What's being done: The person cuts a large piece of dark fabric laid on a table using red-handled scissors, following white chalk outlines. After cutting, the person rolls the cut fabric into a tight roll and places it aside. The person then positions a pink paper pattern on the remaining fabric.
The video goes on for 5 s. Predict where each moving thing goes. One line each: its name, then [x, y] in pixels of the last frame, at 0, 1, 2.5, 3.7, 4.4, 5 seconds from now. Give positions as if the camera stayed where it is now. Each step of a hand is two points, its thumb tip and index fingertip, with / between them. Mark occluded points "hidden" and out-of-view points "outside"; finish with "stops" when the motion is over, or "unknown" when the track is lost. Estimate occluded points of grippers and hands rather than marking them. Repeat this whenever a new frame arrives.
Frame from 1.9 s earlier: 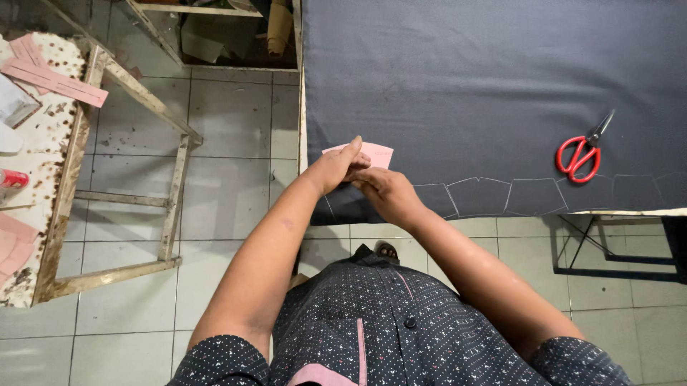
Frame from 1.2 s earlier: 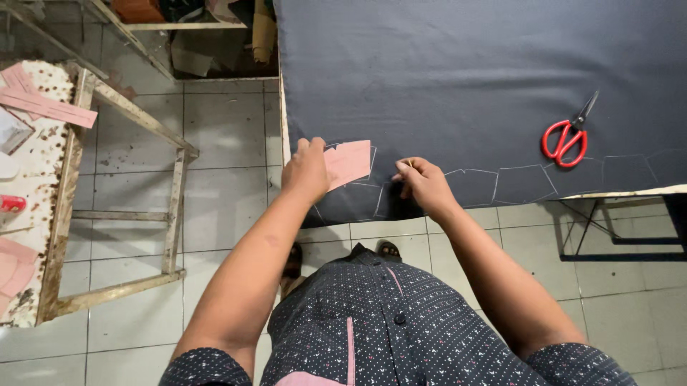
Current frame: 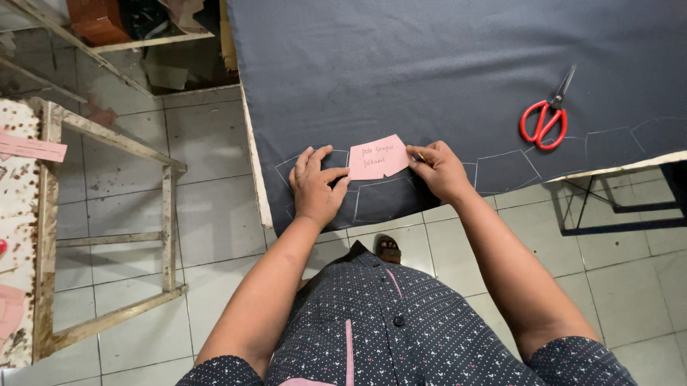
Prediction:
thin gold marking pen: [419, 158] [421, 158] [423, 158] hidden [475, 143] [477, 142]
left hand: [348, 181]/[348, 174] [347, 182]/[347, 176] [348, 181]/[348, 176] [306, 170]/[293, 156] stops
right hand: [408, 161]/[406, 146] [407, 164]/[408, 154] [407, 162]/[408, 153] [470, 145]/[473, 128] stops

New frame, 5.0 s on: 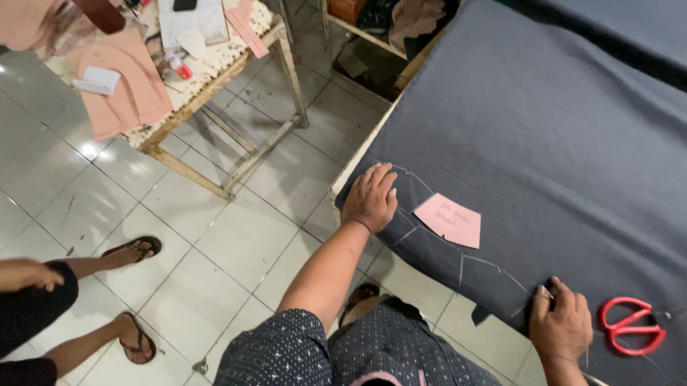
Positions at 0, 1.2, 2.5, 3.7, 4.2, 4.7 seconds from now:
pink paper pattern piece: [450, 221] [455, 228] [453, 228] [437, 227] [447, 229] [443, 227]
thin gold marking pen: [549, 295] [540, 291] [488, 262] [435, 211] [432, 205] [445, 196]
left hand: [393, 191]/[393, 173] [436, 265]/[449, 240] [425, 263]/[445, 240] [423, 287]/[449, 245] [428, 283]/[450, 248] [434, 266]/[457, 240]
right hand: [541, 289]/[553, 283] [531, 285]/[544, 277] [477, 253]/[482, 250] [439, 207]/[441, 210] [423, 204]/[428, 207] [441, 191]/[447, 194]

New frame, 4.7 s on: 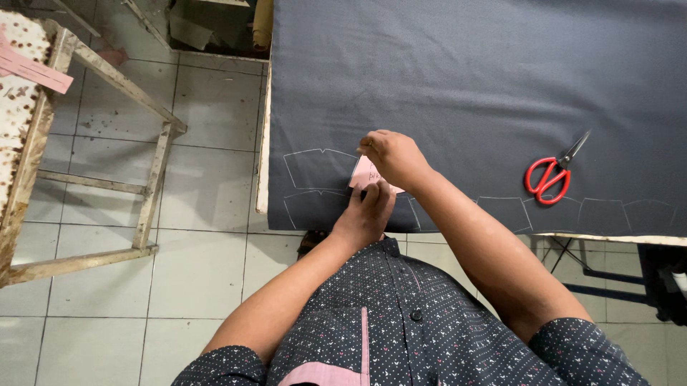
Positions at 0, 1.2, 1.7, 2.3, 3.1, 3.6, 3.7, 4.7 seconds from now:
pink paper pattern piece: [374, 175] [391, 172] [394, 174] stops
thin gold marking pen: [362, 149] [417, 154] [427, 186] [401, 192] [397, 194] [396, 192] [394, 194] [371, 197]
left hand: [384, 215]/[391, 183] [390, 196]/[399, 179] [404, 178]/[398, 182] [405, 169]/[399, 172] [407, 169]/[394, 181] stops
right hand: [356, 148]/[362, 145] [415, 151]/[420, 148] [430, 187]/[435, 183] [400, 196]/[403, 191] [397, 195]/[400, 190] [395, 195]/[397, 189] [395, 196]/[398, 192] [365, 200]/[365, 195]

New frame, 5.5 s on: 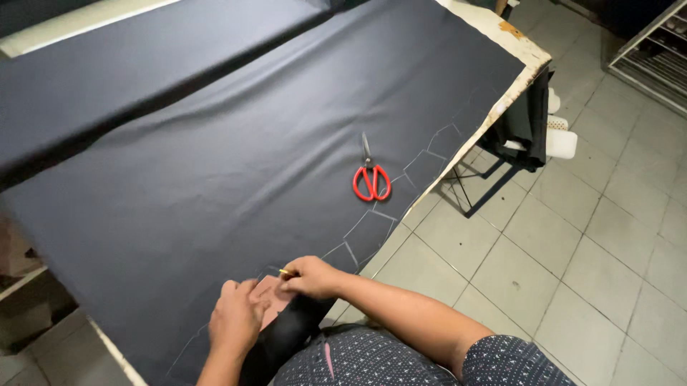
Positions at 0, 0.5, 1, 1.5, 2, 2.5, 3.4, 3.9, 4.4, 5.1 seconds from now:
pink paper pattern piece: [270, 298] [317, 229] [305, 237] [299, 244] stops
thin gold marking pen: [284, 272] [308, 237] [328, 206] [322, 218] stops
left hand: [267, 303]/[252, 281] [308, 245]/[308, 238] [276, 274]/[266, 262] [286, 267]/[268, 259] [277, 268]/[270, 259] [275, 273]/[266, 260] [282, 270]/[266, 261] [286, 269]/[266, 262] stops
right hand: [283, 284]/[282, 275] [334, 219]/[326, 219] [323, 219]/[316, 207] [321, 235]/[311, 211] [323, 241]/[307, 215] stops

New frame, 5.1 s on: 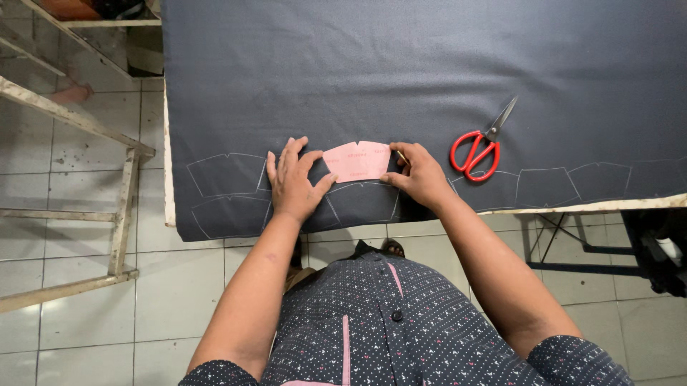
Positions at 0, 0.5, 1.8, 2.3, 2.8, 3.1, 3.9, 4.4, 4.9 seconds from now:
pink paper pattern piece: [357, 161] [358, 162] [354, 159] [355, 155] [341, 165] [341, 165] [350, 163] stops
thin gold marking pen: [401, 157] [403, 157] [374, 131] [335, 161] [320, 145] [322, 145] [360, 139] [386, 137] [396, 144]
left hand: [335, 178]/[321, 156] [336, 179]/[322, 157] [373, 192]/[370, 171] [369, 199]/[377, 180] [367, 200]/[369, 181] [367, 200]/[369, 185] [366, 198]/[369, 175] [367, 196]/[370, 176] [364, 172]/[367, 167]
right hand: [383, 179]/[392, 147] [384, 180]/[392, 147] [370, 140]/[372, 137] [332, 169]/[338, 168] [312, 147]/[316, 147] [318, 147]/[321, 145] [359, 141]/[360, 138] [380, 141]/[382, 137] [393, 148]/[394, 144]

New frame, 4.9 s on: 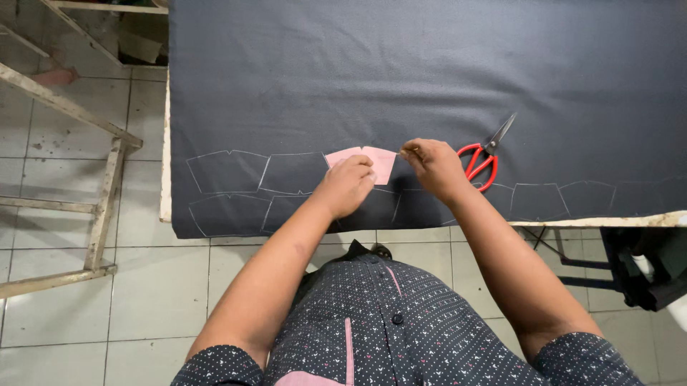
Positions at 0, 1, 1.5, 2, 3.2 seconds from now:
pink paper pattern piece: [363, 163] [367, 165] [366, 163] [358, 164] [414, 165]
thin gold marking pen: [406, 150] [374, 186] [366, 189] [478, 177] [453, 179]
red-handled scissors: [484, 158] [484, 158] [484, 158] [507, 146] [572, 127]
left hand: [373, 176]/[374, 171] [364, 139]/[374, 162] [364, 140]/[373, 158] [356, 176]/[346, 141] [382, 180]/[381, 176]
right hand: [403, 154]/[403, 150] [374, 189]/[374, 183] [362, 194]/[358, 187] [478, 183]/[469, 168] [450, 183]/[447, 169]

